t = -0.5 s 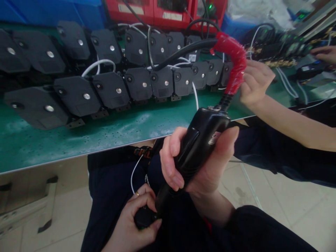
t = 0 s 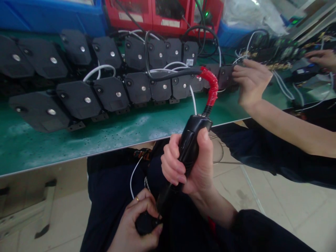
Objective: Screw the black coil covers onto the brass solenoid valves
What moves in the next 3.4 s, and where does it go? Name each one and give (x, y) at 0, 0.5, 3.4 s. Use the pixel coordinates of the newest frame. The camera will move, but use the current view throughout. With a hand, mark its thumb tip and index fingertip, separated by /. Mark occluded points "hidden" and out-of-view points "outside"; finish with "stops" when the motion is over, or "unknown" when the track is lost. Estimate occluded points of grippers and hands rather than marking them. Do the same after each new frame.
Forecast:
black electric screwdriver with red-taped cord: (184, 157) (296, 88) (166, 114)
solenoid valve with black cover and white cable: (146, 223) (137, 202) hidden
left hand: (158, 221)/(154, 224) (153, 197)/(150, 200) unknown

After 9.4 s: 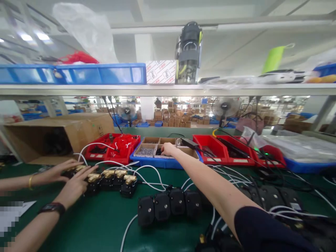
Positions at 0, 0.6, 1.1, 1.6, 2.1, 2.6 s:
left hand: (85, 177)/(92, 171) (85, 176)/(96, 186) outside unknown
right hand: (159, 153)/(160, 150) (162, 151)/(164, 147) outside unknown

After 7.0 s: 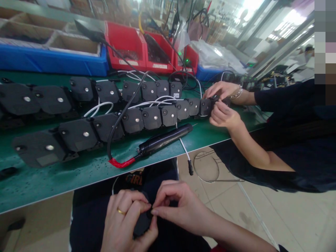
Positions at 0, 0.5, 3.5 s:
solenoid valve with black cover and white cable: (143, 221) (143, 220) (129, 215)
small black plastic cap: (150, 212) hidden (147, 204)
left hand: (147, 207)/(149, 211) (145, 207)/(147, 211) (143, 190)/(144, 199)
right hand: (147, 218)/(154, 214) (154, 210)/(155, 218) unknown

